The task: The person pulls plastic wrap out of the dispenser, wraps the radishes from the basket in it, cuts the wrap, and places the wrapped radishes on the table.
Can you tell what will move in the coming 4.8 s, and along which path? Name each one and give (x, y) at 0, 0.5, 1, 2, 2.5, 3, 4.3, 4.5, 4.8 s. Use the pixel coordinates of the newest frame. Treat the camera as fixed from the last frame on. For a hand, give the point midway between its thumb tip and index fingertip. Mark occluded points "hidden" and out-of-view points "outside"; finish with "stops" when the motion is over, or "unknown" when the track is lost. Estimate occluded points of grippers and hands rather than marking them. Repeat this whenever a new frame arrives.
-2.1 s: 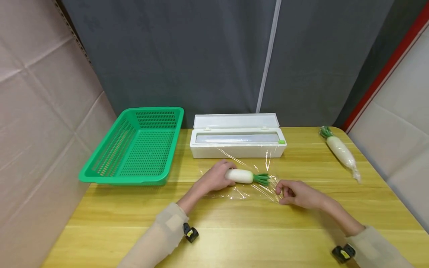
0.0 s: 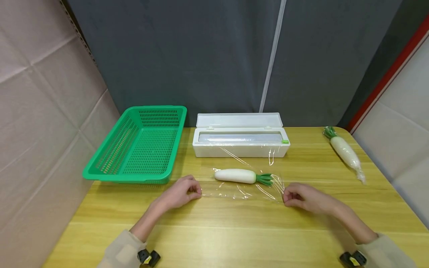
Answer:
white radish with green leaves: (241, 176) (241, 176) (241, 176) (241, 173) (240, 168) (240, 164) stops
clear plastic wrap sheet: (243, 174) (242, 171) (242, 168) (243, 167) (242, 164) (240, 160) stops
left hand: (199, 198) (197, 191) (199, 181) (203, 160) (202, 157) (201, 157) (201, 155) (200, 153) (204, 150)
right hand: (287, 205) (289, 200) (290, 186) (286, 165) (284, 161) (282, 159) (285, 158) (289, 155) (293, 151)

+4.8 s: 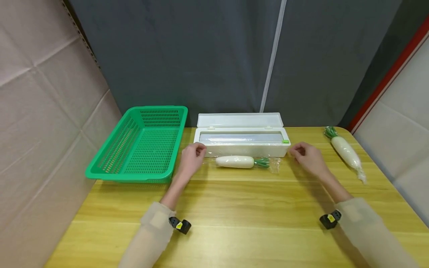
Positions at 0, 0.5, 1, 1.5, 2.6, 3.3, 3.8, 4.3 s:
left hand: (205, 149) (216, 146) (230, 147) (240, 146) (281, 141) (287, 140) (284, 141) (282, 142)
right hand: (293, 151) (289, 141) (281, 140) stops

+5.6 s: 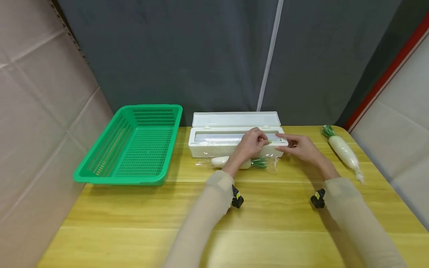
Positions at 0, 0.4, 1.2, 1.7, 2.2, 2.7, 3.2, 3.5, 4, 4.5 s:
small green cutter slider: (269, 141) (267, 142) (253, 142) (246, 141) (243, 141) (240, 141) (238, 141) (237, 141) (230, 142) (223, 141)
left hand: (269, 142) (266, 142) (252, 142) (246, 142) (242, 142) (240, 142) (237, 142) (237, 142) (230, 142) (222, 142)

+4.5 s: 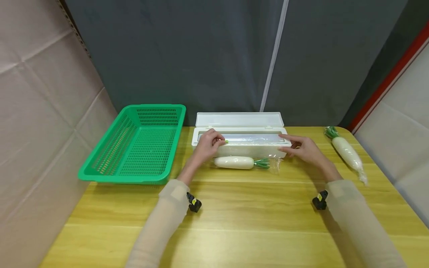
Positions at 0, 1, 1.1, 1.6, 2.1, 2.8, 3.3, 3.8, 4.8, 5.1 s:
small green cutter slider: (226, 141) (213, 142) (210, 142) (203, 142) (201, 141) (201, 141) (198, 141) stops
left hand: (225, 142) (211, 141) (209, 141) (201, 141) stops

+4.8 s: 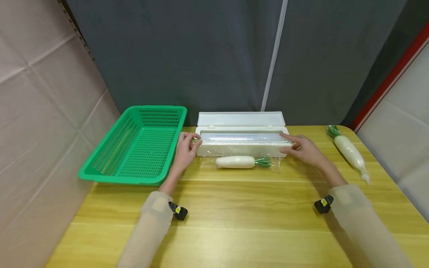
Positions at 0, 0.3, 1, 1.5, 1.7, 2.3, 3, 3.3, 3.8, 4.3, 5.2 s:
white radish with green leaves: (241, 162) (241, 162) (241, 162) (241, 162) (241, 162) (241, 162) (242, 169) stops
clear plastic wrap sheet: (242, 158) (242, 158) (242, 158) (242, 158) (243, 158) (243, 158) (243, 163) (243, 167) (243, 169) (244, 172) (243, 173)
left hand: (200, 140) (201, 140) (203, 142) (202, 143) (202, 144) (202, 145) (204, 151) (205, 156) (204, 166) (204, 177) (208, 184)
right hand: (283, 142) (284, 143) (285, 144) (285, 144) (285, 144) (286, 145) (285, 147) (284, 150) (289, 155) (289, 167) (277, 174)

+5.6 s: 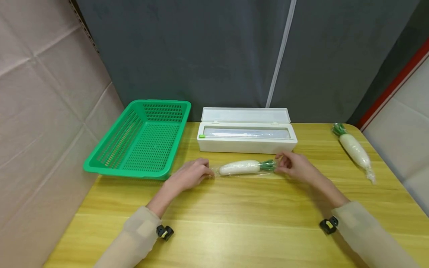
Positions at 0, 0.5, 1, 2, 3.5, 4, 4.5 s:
white radish with green leaves: (245, 167) (244, 164) (244, 163) (245, 162) (246, 150) stops
clear plastic wrap sheet: (245, 168) (244, 164) (244, 162) (246, 162) (247, 150) stops
left hand: (211, 178) (214, 173) (226, 163) (219, 164) (215, 152) stops
right hand: (276, 166) (271, 163) (265, 166) (276, 171) (283, 147) stops

